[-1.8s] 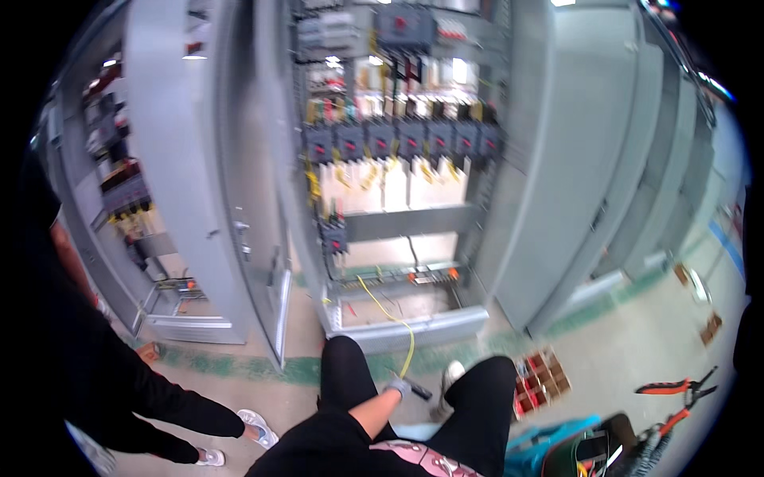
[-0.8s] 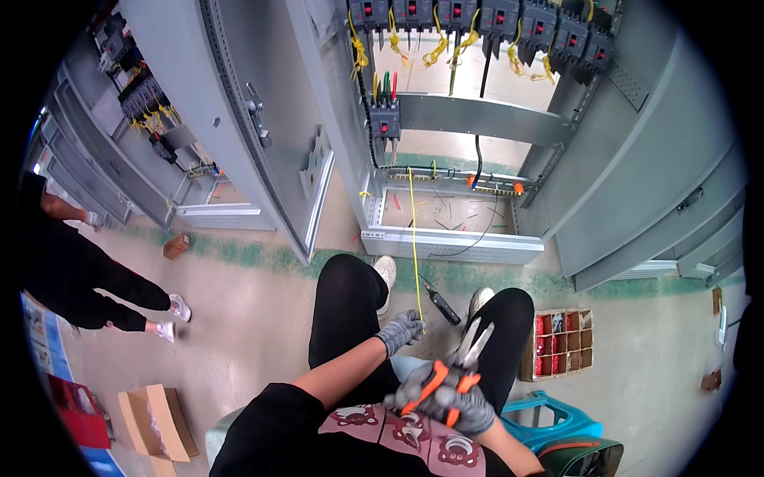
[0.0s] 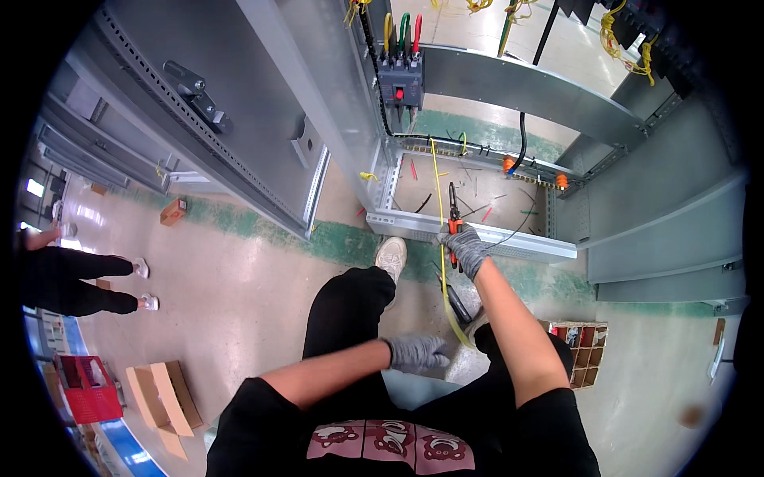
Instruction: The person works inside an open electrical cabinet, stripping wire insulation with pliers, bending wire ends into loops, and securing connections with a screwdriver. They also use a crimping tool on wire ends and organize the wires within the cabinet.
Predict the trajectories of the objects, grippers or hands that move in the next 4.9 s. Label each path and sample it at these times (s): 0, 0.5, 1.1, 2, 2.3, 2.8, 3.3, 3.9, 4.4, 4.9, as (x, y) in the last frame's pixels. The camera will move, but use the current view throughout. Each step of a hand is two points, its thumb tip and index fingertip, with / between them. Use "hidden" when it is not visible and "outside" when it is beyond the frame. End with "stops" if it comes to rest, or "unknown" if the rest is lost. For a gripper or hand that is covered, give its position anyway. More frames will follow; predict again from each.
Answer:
orange-handled wire strippers: (455, 224) (452, 224) (435, 189) (448, 196) (450, 191) (444, 193) (445, 187) (440, 183) hidden hidden
yellow wire: (441, 221) (432, 180) (414, 146) (420, 147) (419, 145) (418, 145) (412, 141) (415, 140) (445, 156) (445, 156)
yellow wire offcut: hidden hidden hidden hidden hidden hidden hidden hidden (489, 182) (524, 203)
left hand: (444, 356)/(438, 349) (440, 167)/(441, 165) (421, 155)/(419, 150) (426, 156)/(424, 151) (427, 154)/(425, 149) (428, 155)/(424, 150) (427, 154)/(424, 150) (436, 161)/(433, 161) (464, 170)/(467, 150) (502, 195)/(503, 189)
right hand: (437, 236)/(441, 232) (437, 238)/(444, 231) (419, 193)/(424, 190) (433, 197)/(438, 194) (436, 193)/(440, 192) (430, 197)/(433, 193) (429, 193)/(433, 187) (430, 188)/(440, 183) (437, 193)/(446, 190) (440, 231)/(441, 222)

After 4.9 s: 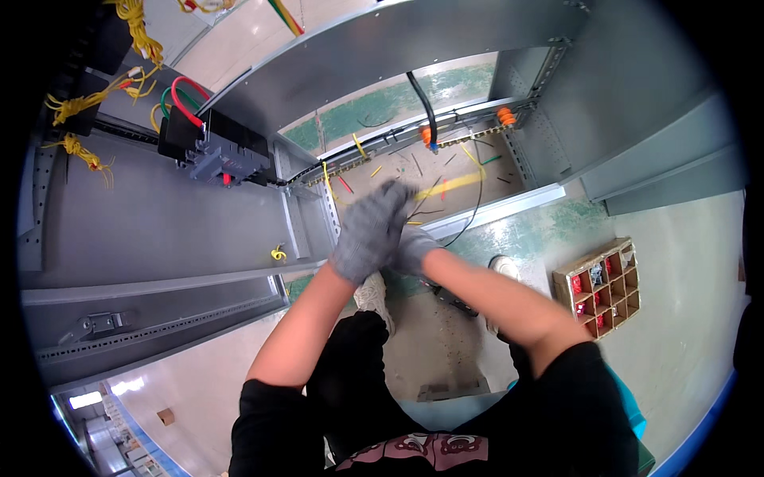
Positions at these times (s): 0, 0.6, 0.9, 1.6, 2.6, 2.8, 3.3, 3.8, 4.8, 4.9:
orange-handled wire strippers: hidden (540, 232) (522, 236) (493, 182) (480, 166) (521, 189) (540, 254) (558, 241) (551, 230) (554, 233)
yellow wire offcut: (451, 185) (511, 263) (483, 264) stops
thin black wire: (480, 193) (480, 193) (480, 193) (452, 129) (468, 135) (459, 145) stops
thin black wire offcut: hidden hidden hidden hidden hidden (475, 197) (473, 195) (483, 210) (511, 253) (511, 253)
left hand: (410, 205)/(409, 193) (483, 269)/(476, 266) (467, 204)/(461, 198) (455, 142)/(450, 138) (465, 146)/(455, 143) (449, 168)/(444, 159) (434, 196)/(439, 190) (456, 234)/(462, 222) (463, 223)/(470, 215) (469, 259)/(473, 251)
right hand: (381, 255)/(379, 242) (532, 245)/(522, 232) (515, 249)/(515, 240) (502, 194)/(505, 178) (498, 176)/(496, 163) (530, 202)/(532, 183) (537, 261)/(538, 248) (545, 252)/(547, 243) (538, 237)/(539, 230) (541, 241)/(541, 233)

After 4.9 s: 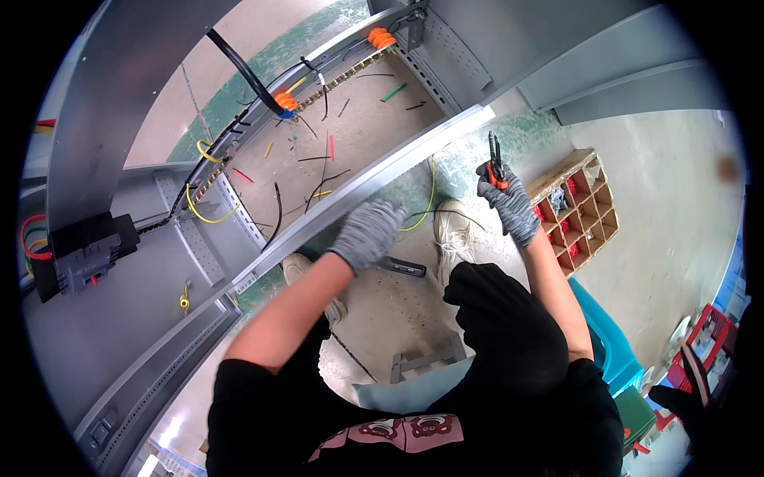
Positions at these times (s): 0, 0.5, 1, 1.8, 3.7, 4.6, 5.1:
orange-handled wire strippers: (497, 172) (501, 181) (515, 152) (416, 78) (380, 64) (383, 71) (450, 115)
yellow wire offcut: (425, 215) (417, 216) (345, 185) (317, 162) stops
thin black wire: (326, 105) (326, 105) (326, 105) (331, 80) (327, 45) (333, 43) (330, 118)
thin black wire offcut: (444, 211) (436, 226) (354, 182) hidden hidden hidden hidden
left hand: (393, 226)/(397, 214) (400, 225)/(400, 222) (288, 191)/(297, 172) (324, 85)/(330, 72) (341, 60)/(347, 65) (348, 59)/(356, 58) (291, 212)/(287, 190)
right hand: (480, 186)/(480, 175) (486, 191)/(485, 182) (494, 165)/(491, 142) (402, 99)/(404, 70) (394, 83)/(394, 30) (383, 97)/(386, 77) (431, 130)/(425, 112)

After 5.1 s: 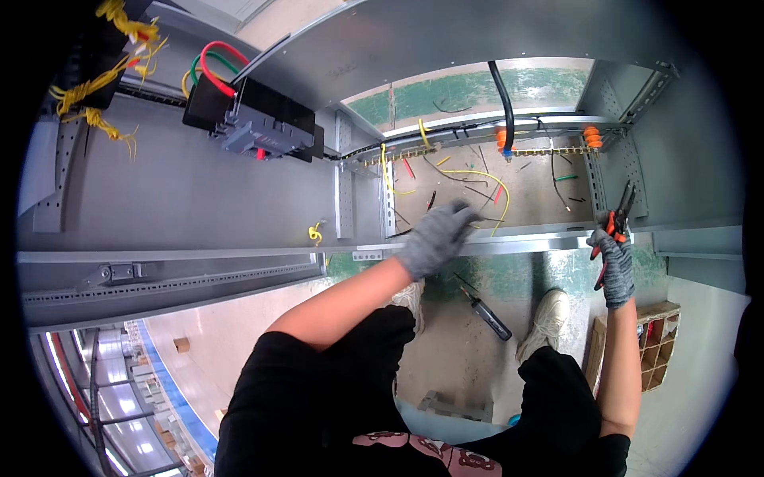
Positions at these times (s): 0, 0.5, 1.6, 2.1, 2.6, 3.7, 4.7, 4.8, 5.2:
orange-handled wire strippers: (615, 227) (481, 268) (326, 183) (326, 184) (332, 184) (319, 209) (584, 434) (600, 423) (633, 392)
yellow wire: (384, 167) (378, 172) (344, 152) (343, 151) (350, 149) hidden (355, 141) (353, 138) (352, 136)
left hand: (468, 228)/(475, 210) (395, 204)/(401, 199) (374, 157)/(377, 149) (371, 156)/(375, 150) (373, 156)/(380, 149) (380, 155)/(382, 147) (346, 162)/(353, 151) (346, 161)/(351, 148) (345, 161)/(346, 148)
right hand: (599, 231)/(599, 214) (516, 236)/(526, 198) (411, 185)/(424, 147) (408, 187)/(421, 151) (413, 184)/(426, 153) (388, 195)/(387, 190) (567, 386)/(580, 396) (579, 383)/(592, 393) (599, 370)/(622, 373)

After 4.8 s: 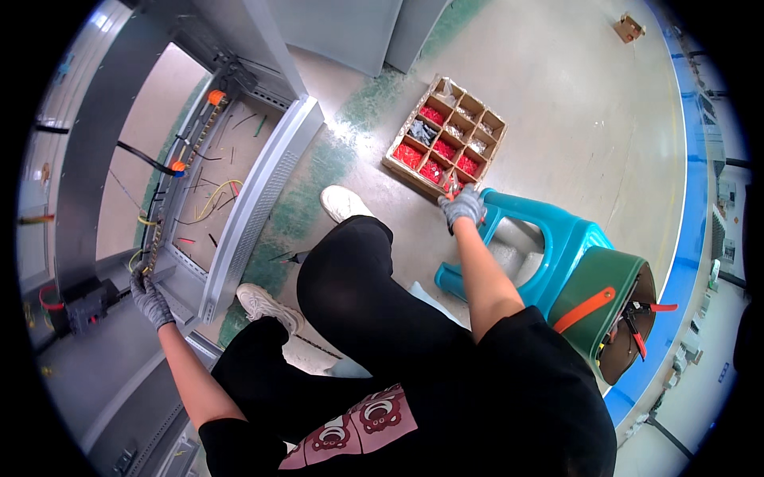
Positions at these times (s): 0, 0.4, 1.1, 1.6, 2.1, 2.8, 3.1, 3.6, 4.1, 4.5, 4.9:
orange-handled wire strippers: (455, 193) (458, 146) (464, 145) (464, 145) (464, 145) (464, 145) (464, 145) (464, 145) (464, 145) (464, 145) hidden
wooden compartment box of terminals: (448, 138) (448, 138) (452, 134) (436, 151) (436, 128) stops
left hand: (144, 276)/(139, 266) (145, 276)/(138, 269) (141, 277)/(135, 268) (143, 267)/(137, 259) (142, 269)/(135, 261) (142, 273)/(136, 264) (145, 267)/(138, 257) (141, 269)/(135, 261) (140, 265)/(134, 254) (141, 272)/(133, 260) (141, 258)/(134, 249)
right hand: (444, 197)/(467, 190) (451, 173)/(472, 153) (424, 185)/(422, 173) (402, 205)/(399, 197) (467, 162)/(466, 159) (465, 161)/(464, 156) (463, 161)/(461, 156) (472, 157)/(474, 153) (469, 147)/(472, 148) (481, 148)/(482, 147) (425, 93)/(418, 92)

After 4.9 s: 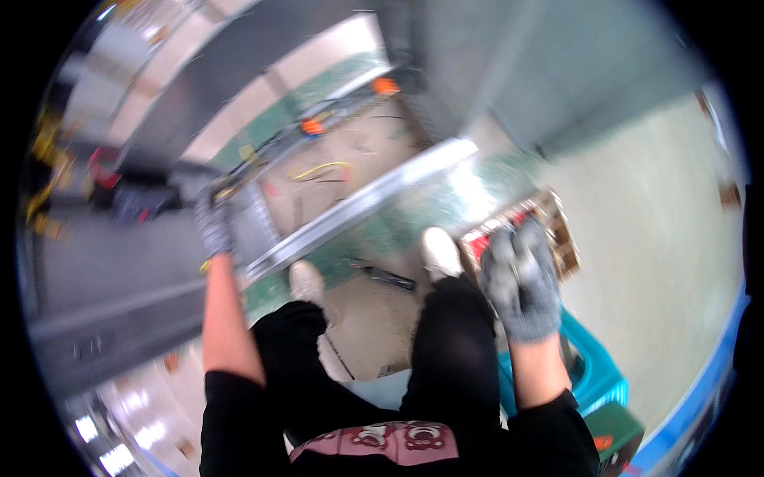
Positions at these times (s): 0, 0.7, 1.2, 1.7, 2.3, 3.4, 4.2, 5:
left hand: (217, 197)/(216, 186) (216, 194)/(215, 186) (221, 187)/(222, 177) (221, 185)/(222, 175) (222, 185)/(223, 176) (221, 188)/(216, 171) (213, 181)/(207, 164) (214, 170)/(212, 157)
right hand: (528, 265)/(523, 255) (159, 368)/(161, 357) (231, 163)/(233, 167) (225, 163)/(227, 167) (224, 163)/(226, 166) (220, 174)/(225, 170) (322, 403)/(326, 391) outside

